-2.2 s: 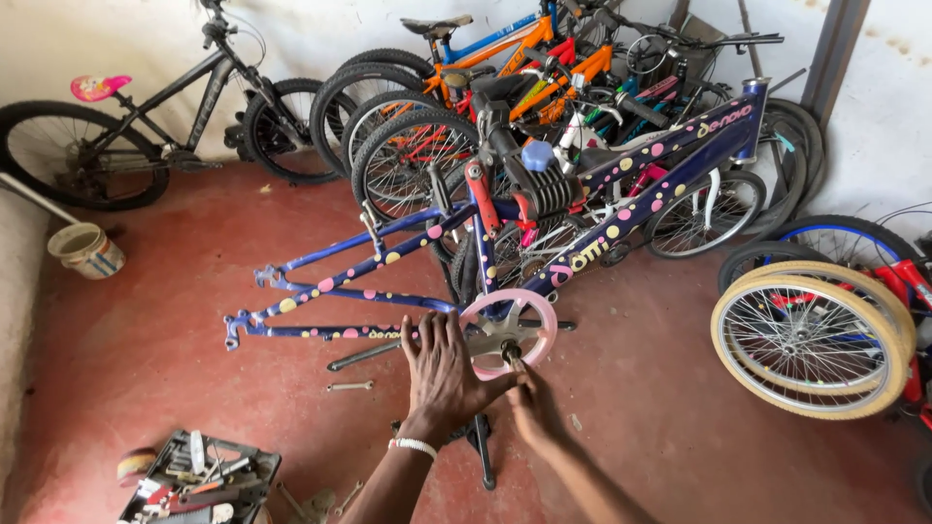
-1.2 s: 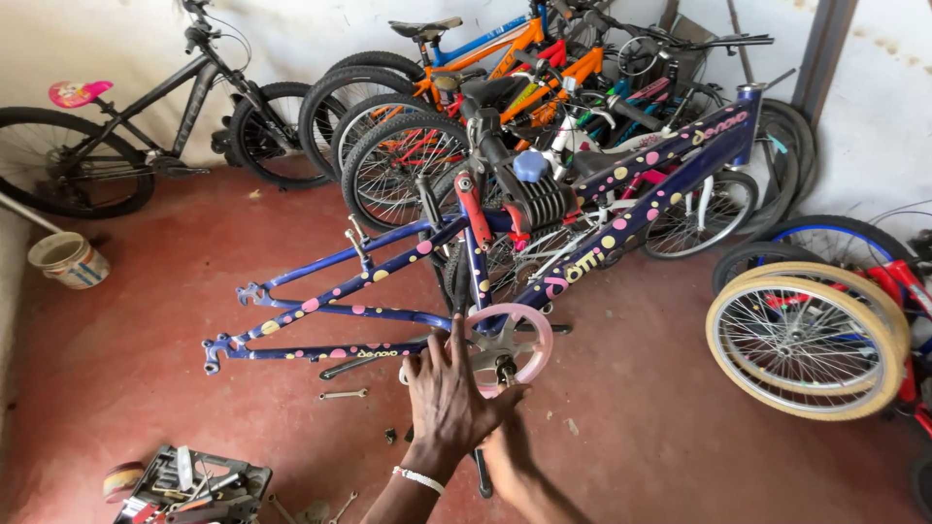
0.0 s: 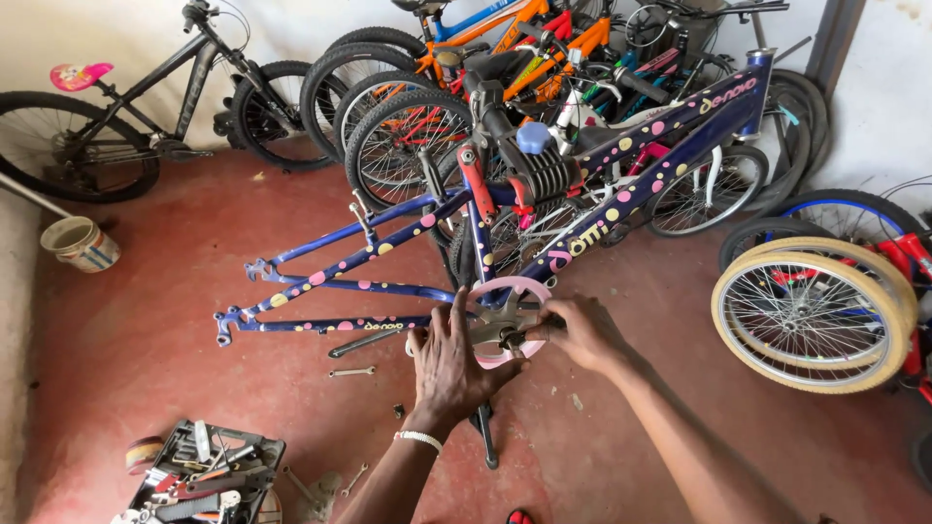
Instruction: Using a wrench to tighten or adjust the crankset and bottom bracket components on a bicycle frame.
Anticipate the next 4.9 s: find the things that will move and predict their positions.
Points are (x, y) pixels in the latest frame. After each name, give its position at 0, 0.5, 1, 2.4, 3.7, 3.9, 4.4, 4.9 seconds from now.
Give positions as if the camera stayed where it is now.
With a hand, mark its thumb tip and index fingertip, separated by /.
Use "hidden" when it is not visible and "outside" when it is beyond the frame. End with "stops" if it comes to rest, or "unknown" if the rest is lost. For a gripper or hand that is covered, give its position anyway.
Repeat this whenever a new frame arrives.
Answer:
black-handled crank wrench: (524, 333) (508, 346) (525, 330) (517, 348) (514, 343) (513, 344) (528, 348) (527, 331)
right hand: (530, 335)/(542, 328) (483, 365)/(479, 393) (533, 327)/(539, 321) (521, 349)/(539, 347) (491, 359)/(485, 364) (492, 361)/(487, 356) (530, 362)/(522, 356) (535, 328)/(538, 311)

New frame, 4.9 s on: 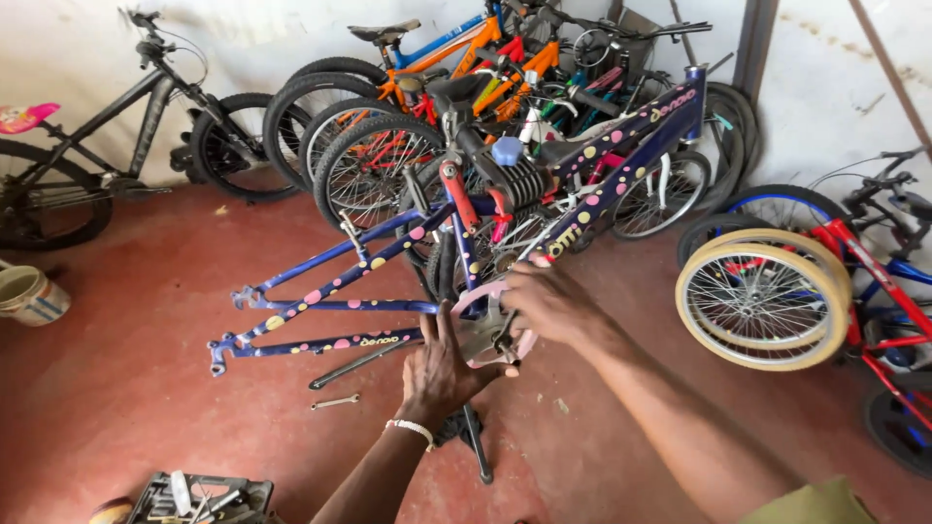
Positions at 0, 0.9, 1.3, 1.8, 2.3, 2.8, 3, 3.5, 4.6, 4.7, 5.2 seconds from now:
black-handled crank wrench: (505, 333) (505, 355) (498, 367) (499, 367) (506, 363) (502, 363) (498, 366) (493, 369) (499, 350) (497, 349) (494, 364)
left hand: (513, 374)/(446, 304) (491, 364)/(508, 371) (515, 365)/(487, 376) (523, 371)/(506, 371) (529, 376)/(510, 370) (524, 371)/(509, 370) (519, 378)/(498, 369) (532, 374)/(449, 357) (531, 379)/(457, 352) stops
right hand: (513, 330)/(514, 313) (525, 365)/(527, 357) (500, 400)/(489, 399) (510, 395)/(498, 402) (517, 385)/(505, 387) (508, 382)/(487, 372) (509, 383)/(489, 382) (503, 382)/(494, 402) (503, 330)/(507, 333) (506, 330)/(505, 329) (504, 374)/(491, 373)

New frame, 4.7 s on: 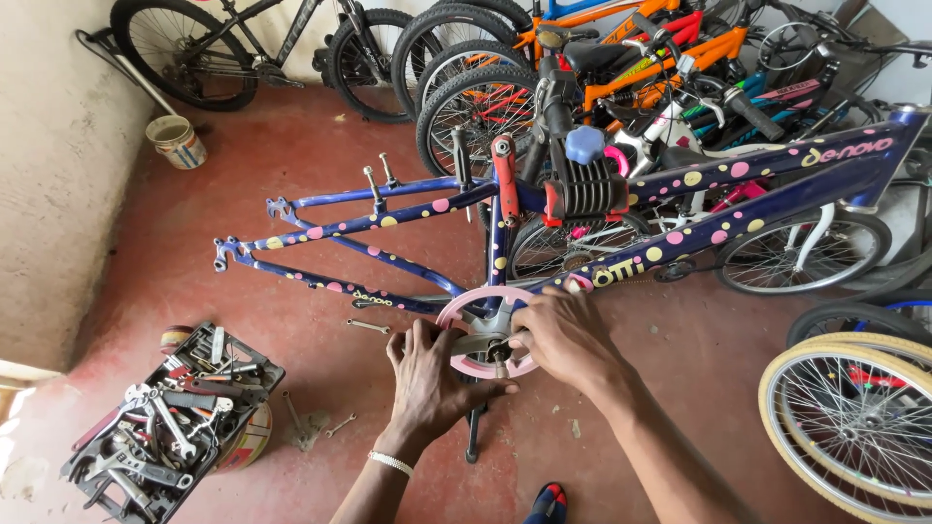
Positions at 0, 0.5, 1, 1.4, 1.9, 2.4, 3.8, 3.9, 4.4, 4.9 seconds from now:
right hand: (523, 338)/(523, 336) (505, 380)/(497, 372) (512, 371)/(506, 383) (505, 381)/(492, 381) (516, 372)/(512, 388) (525, 357)/(540, 350) (514, 372)/(504, 392) (503, 383)/(485, 388) (510, 376)/(493, 387) (495, 376)/(478, 390)

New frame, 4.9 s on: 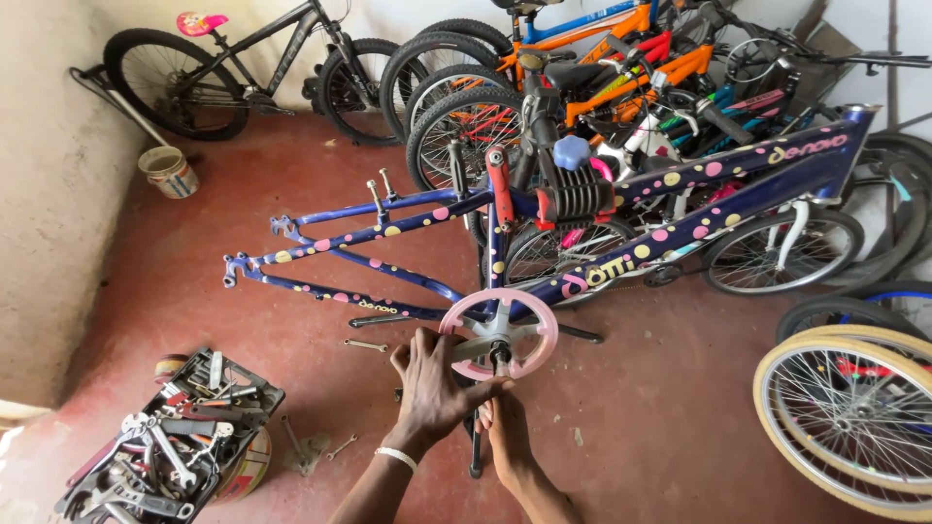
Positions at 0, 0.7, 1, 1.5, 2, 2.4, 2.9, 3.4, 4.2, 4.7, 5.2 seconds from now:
black-handled crank wrench: (501, 367) (506, 358) (501, 349) (505, 354) (522, 352) (517, 339) stops
right hand: (495, 385)/(479, 399) (407, 411)/(382, 444) (393, 402)/(374, 431) (447, 389)/(436, 419) (534, 359)/(547, 364) (521, 338)/(549, 331) (526, 342)/(554, 344) (524, 349)/(552, 360) (520, 354)/(535, 365) (518, 331)/(542, 318) (523, 348)/(545, 348)

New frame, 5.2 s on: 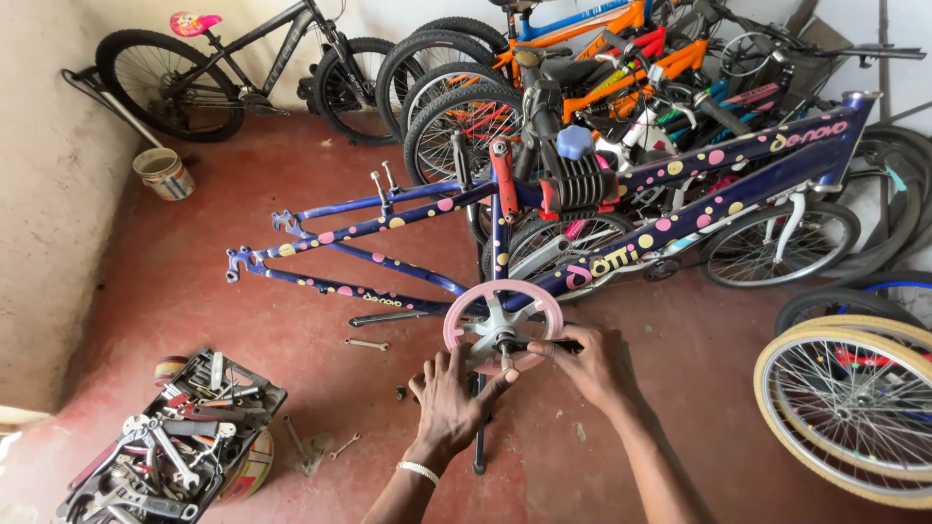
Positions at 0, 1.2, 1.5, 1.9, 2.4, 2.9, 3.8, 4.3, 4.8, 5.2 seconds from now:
black-handled crank wrench: (524, 345) (527, 354) (523, 334) (525, 339) (507, 349) (509, 351) (539, 348) (520, 326) (527, 360) (521, 356)
right hand: (533, 348)/(553, 348) (538, 362)/(553, 369) (531, 329)/(547, 314) (531, 342)/(560, 335) (514, 372)/(491, 376) (489, 384)/(496, 353) (563, 360)/(561, 346) (531, 307)/(528, 298) (537, 378)/(539, 395) (525, 375)/(538, 387)

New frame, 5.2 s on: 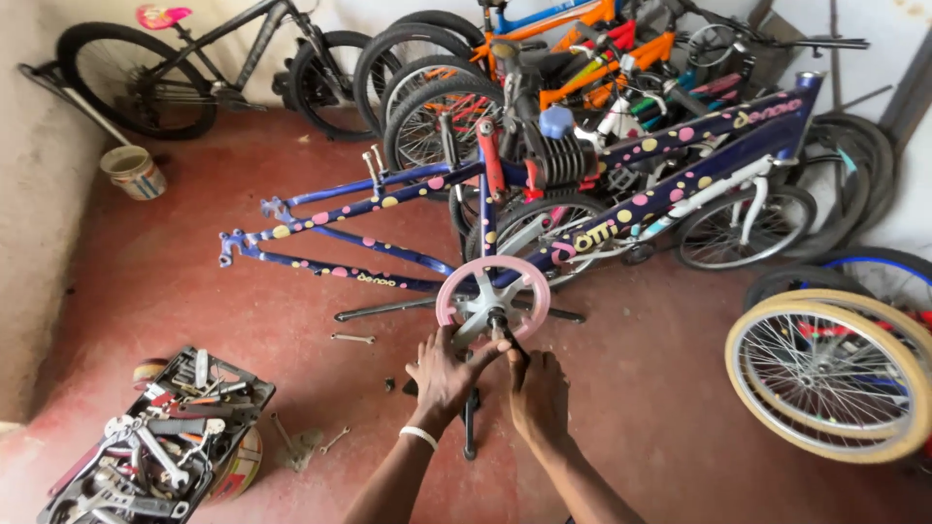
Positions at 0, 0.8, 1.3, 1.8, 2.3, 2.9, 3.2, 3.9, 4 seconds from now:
black-handled crank wrench: (507, 338) (503, 329) (506, 334) (508, 319) (502, 318) (508, 305) (501, 337) (479, 347) (502, 327)
left hand: (507, 349)/(465, 333) (506, 347)/(464, 333) (512, 357)/(478, 332) (481, 339)/(454, 323) (476, 336)/(468, 326) (481, 325)/(477, 319) (500, 303)/(513, 273) (465, 372)/(456, 366) (480, 394)/(473, 387)
right hand: (512, 355)/(524, 367) (501, 346)/(482, 360) (513, 354)/(504, 338) (539, 309)/(531, 309) (507, 305)/(505, 287) (517, 325)/(488, 332) (511, 317)/(512, 340) (492, 330)/(509, 336) (492, 330)/(514, 329)

